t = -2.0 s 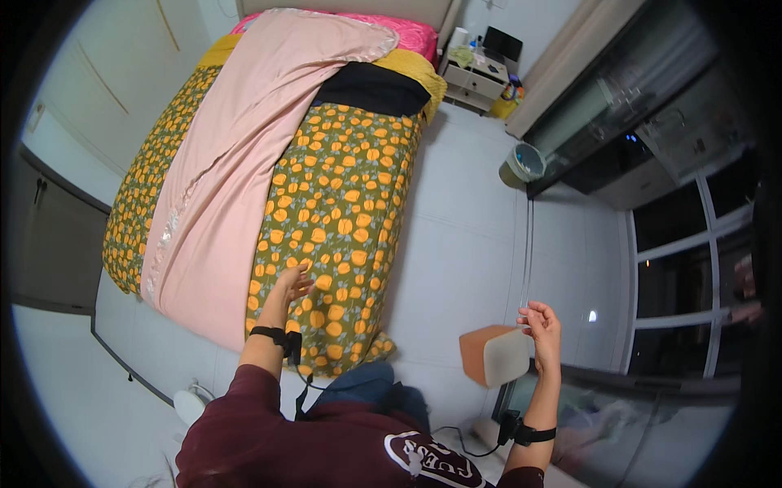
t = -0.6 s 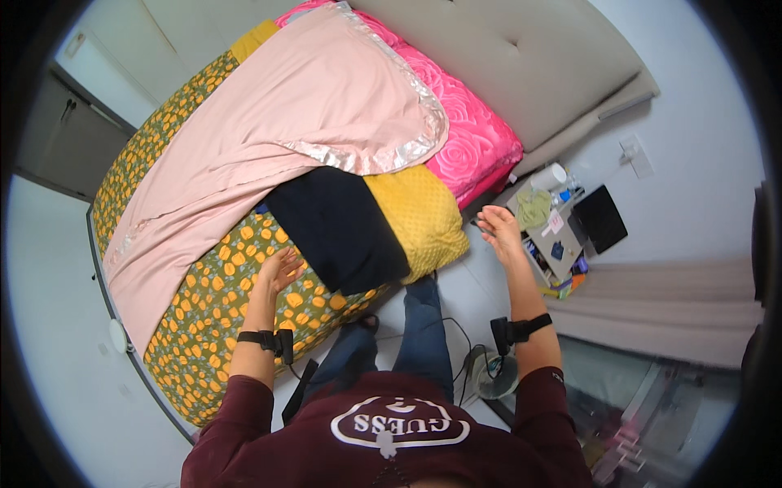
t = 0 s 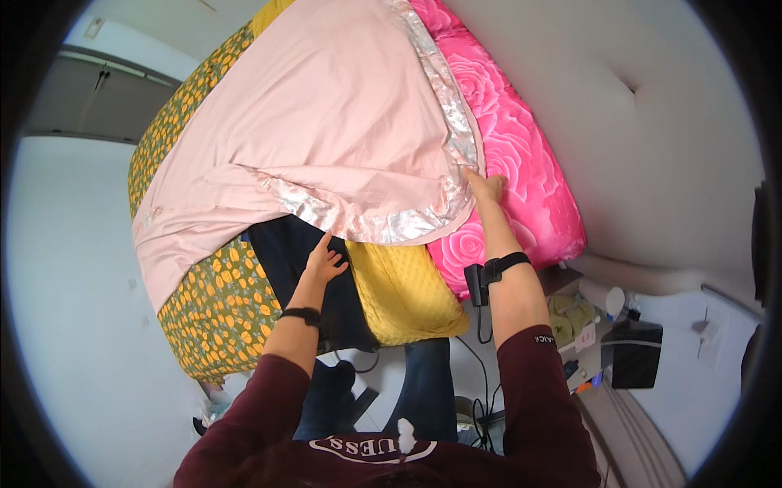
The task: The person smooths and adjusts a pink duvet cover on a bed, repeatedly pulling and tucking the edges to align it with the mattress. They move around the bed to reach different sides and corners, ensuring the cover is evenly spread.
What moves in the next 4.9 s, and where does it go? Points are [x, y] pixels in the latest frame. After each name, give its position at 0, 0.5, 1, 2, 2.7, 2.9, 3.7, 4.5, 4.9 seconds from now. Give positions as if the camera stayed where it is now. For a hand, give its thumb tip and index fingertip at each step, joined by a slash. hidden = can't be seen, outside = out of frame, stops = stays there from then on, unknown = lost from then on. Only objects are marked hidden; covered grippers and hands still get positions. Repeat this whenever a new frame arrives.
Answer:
pink duvet cover with satin trim: [328, 134] [309, 127] [295, 110] [275, 116] [260, 111] [254, 108] [231, 48] [290, 105] [294, 125]
left hand: [330, 231]/[328, 245] [322, 183]/[325, 184] [314, 125]/[319, 125] [320, 106]/[321, 107] [275, 71]/[282, 74] [258, 34]/[265, 35] outside [314, 36]/[303, 38] [245, 113]/[234, 109]
right hand: [466, 171]/[494, 178] [474, 172]/[474, 167] [486, 163]/[501, 160] [472, 410]/[476, 421] [427, 140]/[432, 123] [454, 116]/[450, 108] outside [446, 37]/[445, 44] [430, 18]/[442, 6]

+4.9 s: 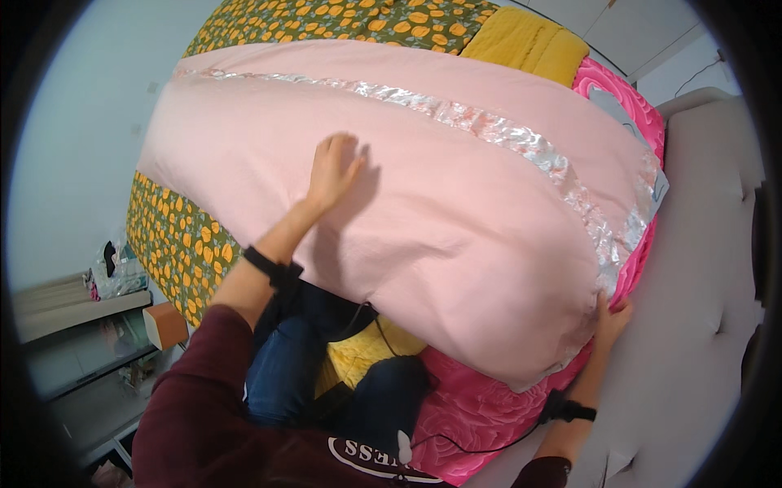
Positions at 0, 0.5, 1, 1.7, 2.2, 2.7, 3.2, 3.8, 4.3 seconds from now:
pink duvet cover with satin trim: [397, 189] [420, 195] [459, 198] [454, 191] [400, 168] [384, 167] [367, 161] [358, 158] [375, 154]
left hand: [359, 160]/[352, 137] [438, 136]/[448, 105] [431, 136]/[436, 109] [436, 135]/[441, 113] [431, 120]/[435, 111] [427, 109]/[427, 103] [359, 101]/[370, 97] [331, 78]/[340, 65] [342, 16]/[337, 17]
right hand: [601, 296]/[620, 297] [627, 251]/[647, 248] [606, 251]/[629, 247] [622, 260]/[637, 258] [542, 172]/[545, 150] [543, 154]/[549, 141] [561, 167]/[567, 159] [600, 189]/[603, 189] [620, 152]/[622, 153]

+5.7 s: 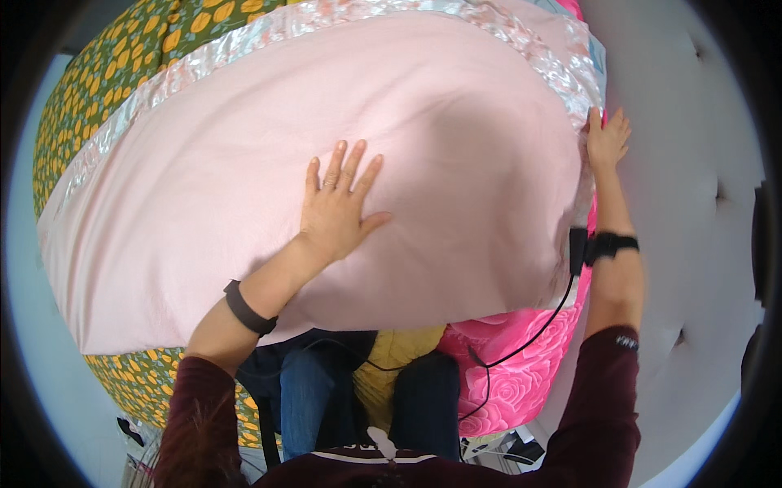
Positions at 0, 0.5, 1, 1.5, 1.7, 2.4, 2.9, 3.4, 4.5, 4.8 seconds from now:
pink duvet cover with satin trim: [336, 165] [387, 164] [402, 169] [375, 196] [358, 190] [335, 193] [324, 179] [216, 193] [153, 249] [153, 249]
left hand: [386, 215]/[378, 159] [441, 332]/[457, 277] [452, 318]/[482, 271] [445, 331]/[471, 287] [443, 339]/[463, 294] unknown
right hand: [596, 110]/[623, 109] [559, 287]/[559, 284] [551, 279]/[549, 276] [570, 276]/[593, 270] [485, 262]/[503, 231] [504, 274]/[522, 244] [510, 270]/[524, 241] [483, 283]/[511, 262] [225, 330]/[205, 297] [265, 377]/[240, 350]

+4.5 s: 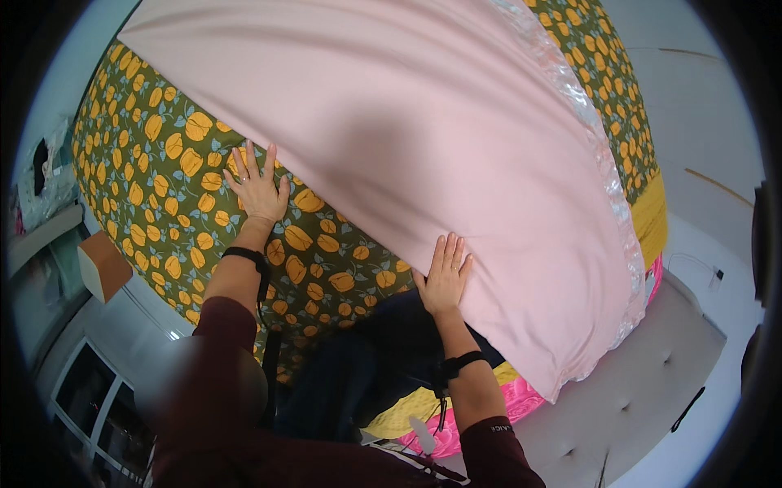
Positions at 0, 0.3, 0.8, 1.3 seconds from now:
left hand: [284, 175]/[273, 145] [290, 183]/[271, 154] [301, 303]/[276, 258] [306, 304]/[283, 254]
right hand: [417, 269]/[446, 238] [447, 342]/[475, 318] [459, 458]/[476, 454] [339, 369]/[361, 355]

